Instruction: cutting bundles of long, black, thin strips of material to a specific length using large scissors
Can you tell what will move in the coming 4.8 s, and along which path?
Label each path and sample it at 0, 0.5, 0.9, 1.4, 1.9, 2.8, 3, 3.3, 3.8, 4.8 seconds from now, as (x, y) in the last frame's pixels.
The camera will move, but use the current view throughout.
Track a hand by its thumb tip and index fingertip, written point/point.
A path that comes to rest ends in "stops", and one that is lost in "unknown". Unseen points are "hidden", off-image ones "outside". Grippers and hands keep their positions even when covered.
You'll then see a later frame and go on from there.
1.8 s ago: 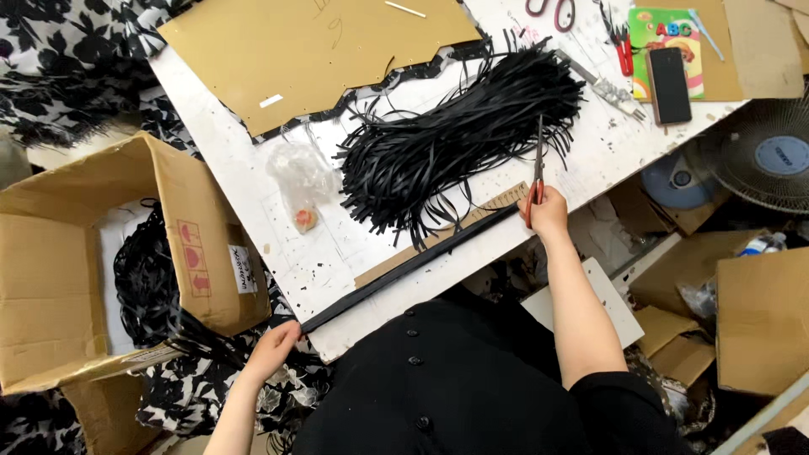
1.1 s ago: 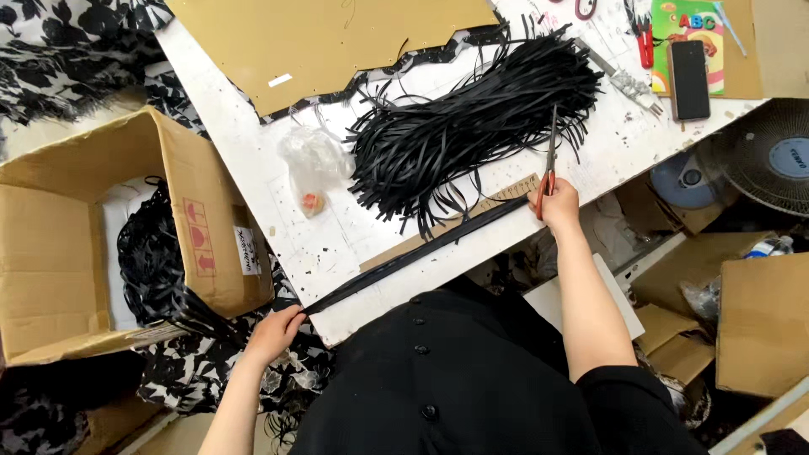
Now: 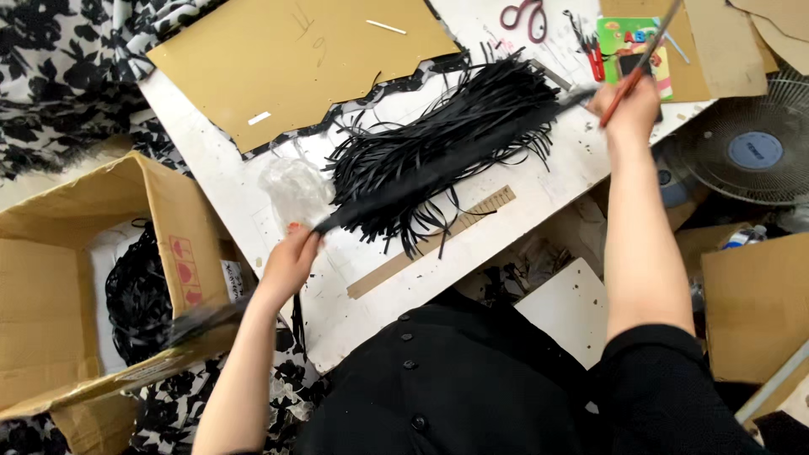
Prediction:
large red-handled scissors: (642, 63) (435, 241) (404, 226) (409, 217) (471, 100) (461, 110) (466, 90) (469, 77) (464, 62) (463, 31)
bundle of long black strips: (423, 174) (368, 194) (364, 202) (334, 234) (272, 292) (278, 294) (276, 298) (277, 302) stops
left hand: (319, 238)/(321, 245) (367, 192)/(371, 204) (368, 202)/(375, 216) (357, 219)/(360, 235) (317, 262)/(327, 274) (325, 271)/(336, 282) (321, 275)/(332, 285) (321, 276)/(333, 287) (320, 279)/(332, 290) (335, 273)/(347, 286)
right hand: (598, 91)/(612, 86) (432, 252)/(431, 254) (394, 248)/(407, 239) (400, 238)/(414, 235) (479, 127)/(484, 123) (474, 127)/(476, 120) (479, 112)/(481, 103) (475, 102)/(486, 98) (473, 87)/(483, 87) (470, 57)/(487, 58)

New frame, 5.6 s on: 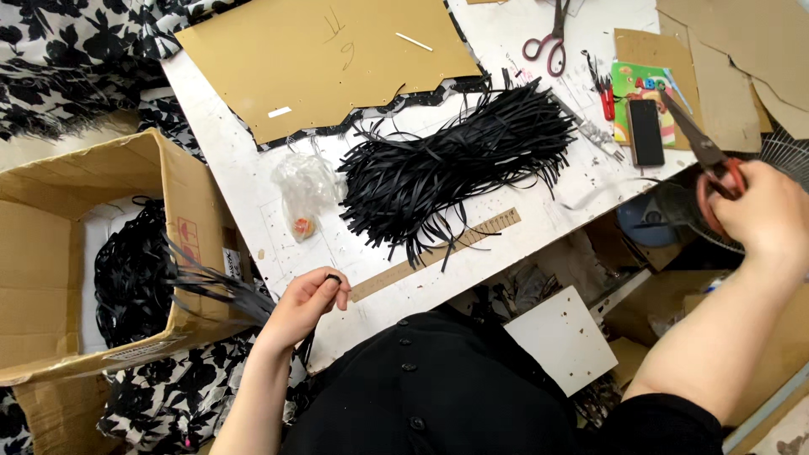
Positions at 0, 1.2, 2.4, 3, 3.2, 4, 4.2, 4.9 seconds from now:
large red-handled scissors: (705, 154) (530, 141) (560, 127) (572, 54) (626, 102) (683, 216) (579, 217) (428, 227)
bundle of long black strips: (276, 310) (279, 305) (299, 300) (282, 311) (278, 310) (300, 306) (322, 307) (314, 311)
left hand: (337, 279)/(351, 291) (329, 278)/(341, 289) (358, 264)/(371, 273) (334, 279)/(347, 287) (326, 280)/(339, 288) (367, 280)/(379, 288) (396, 282)/(415, 279) (383, 283)/(364, 233)
right hand: (716, 195)/(723, 185) (497, 157)/(512, 159) (521, 161)/(536, 159) (531, 107)/(543, 103) (581, 149)/(597, 140) (689, 266)/(706, 259) (526, 242)/(539, 243) (392, 277)/(412, 261)

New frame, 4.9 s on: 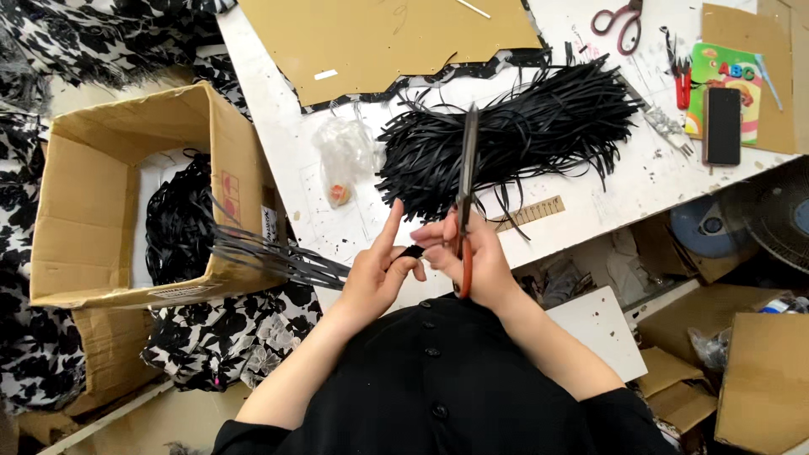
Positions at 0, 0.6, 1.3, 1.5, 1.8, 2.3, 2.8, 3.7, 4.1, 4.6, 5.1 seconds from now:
large red-handled scissors: (465, 202) (482, 219) (751, 160) (779, 178) (758, 185) (732, 194) (720, 154) (618, 156) (584, 181) (581, 179) (583, 189)
bundle of long black strips: (341, 274) (347, 274) (473, 244) (500, 228) (482, 211) (399, 186) (445, 198) (442, 253) stops
left hand: (412, 255)/(398, 202) (422, 260)/(412, 202) (358, 306)/(367, 326) (341, 304)/(348, 303) (225, 240)/(244, 228) (37, 257)/(14, 222) (312, 193)/(308, 134) (325, 317)/(322, 332) (321, 312)/(317, 324) (319, 302)/(315, 316) (316, 297)/(316, 299)
right hand: (422, 250)/(444, 236) (430, 253)/(449, 245) (636, 160)/(673, 162) (714, 147)/(727, 142) unknown

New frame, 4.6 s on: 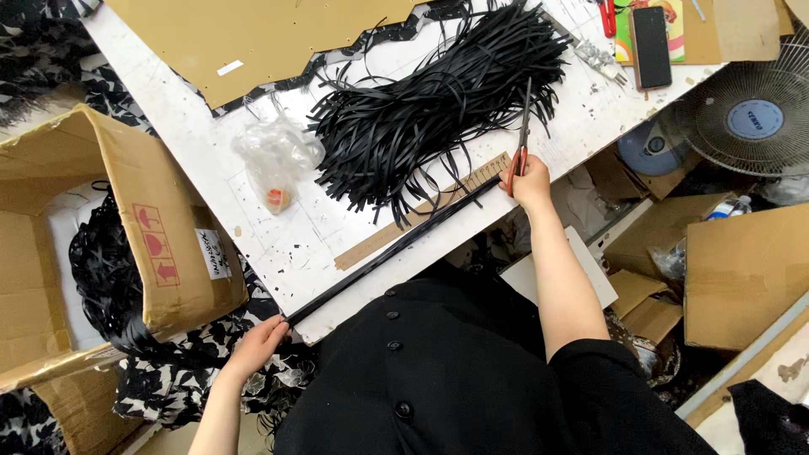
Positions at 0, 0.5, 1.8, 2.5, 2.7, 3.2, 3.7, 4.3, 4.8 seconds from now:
large red-handled scissors: (522, 142) (527, 149) (590, 23) (399, 197) (400, 197) (428, 179) (464, 187) (655, 151) (723, 161)
bundle of long black strips: (397, 249) (398, 246) (350, 158) (340, 175) (340, 175) (309, 248) (323, 253) (422, 216) (473, 196)
left hand: (286, 324)/(285, 339) (281, 320)/(282, 322) (351, 156)/(350, 171) (361, 168)/(368, 183) (360, 169)/(367, 185) (374, 193)/(388, 195) (389, 270)/(409, 178) (363, 266)/(364, 241) (290, 242)/(320, 220)
right hand: (501, 171)/(510, 167) (508, 172)/(516, 161) (564, 42)/(564, 57) (388, 214)/(405, 213) (391, 218)/(414, 218) (386, 225)/(406, 204) (406, 216)/(430, 203) (524, 163)/(541, 164) (712, 137)/(715, 133)

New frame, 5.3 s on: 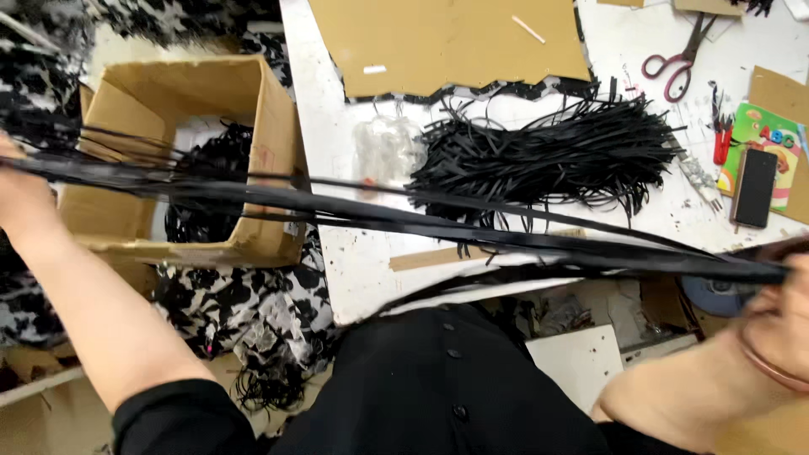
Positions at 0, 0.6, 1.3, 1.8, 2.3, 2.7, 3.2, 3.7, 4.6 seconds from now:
large red-handled scissors: (784, 354) (716, 252) (631, 221) (604, 230) (600, 229) (601, 234) (608, 233) outside (480, 223)
bundle of long black strips: (404, 222) (379, 242) (456, 277) (449, 276) (447, 273) (450, 274) (451, 273) (568, 141) (448, 185)
left hand: (85, 168)/(57, 134) (469, 295)/(503, 229) (333, 312)/(325, 326) (329, 306)/(323, 316) (325, 300)/(314, 309) (324, 295)/(332, 288) (324, 294)/(328, 295) (429, 180)/(421, 191) (463, 183)/(459, 200)
right hand: (798, 261)/(769, 254) (574, 235)/(617, 247) (587, 242)/(600, 241) (572, 245)/(581, 247) (570, 246)/(579, 246) (569, 247)/(580, 245) (573, 246)/(586, 248) (768, 123)/(792, 132) (466, 233)/(481, 244)

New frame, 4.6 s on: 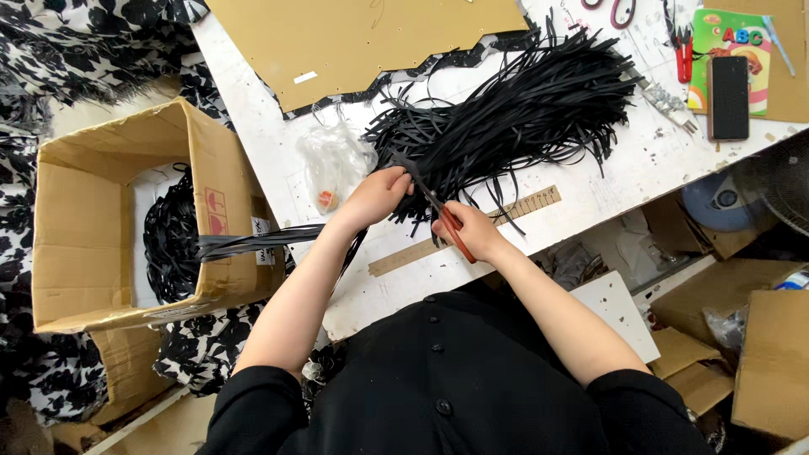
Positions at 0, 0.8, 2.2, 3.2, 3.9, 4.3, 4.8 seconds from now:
large red-handled scissors: (439, 209) (500, 208) (573, 187) (578, 186) (688, 115) (679, 61) (435, 209)
bundle of long black strips: (394, 179) (364, 259) (426, 267) (432, 258) (468, 188) (397, 160) (390, 169)
left hand: (407, 174)/(410, 191) (426, 274)/(439, 201) (320, 324)/(316, 330) (310, 305)/(305, 314) (325, 235)/(330, 246) (394, 159)/(398, 173) (401, 167)/(404, 183)
right hand: (426, 223)/(446, 229) (428, 238)/(457, 224) (540, 209)/(553, 207) (548, 205)/(563, 206) (639, 138)/(641, 141) (670, 97)/(655, 101) (431, 229)/(432, 228)

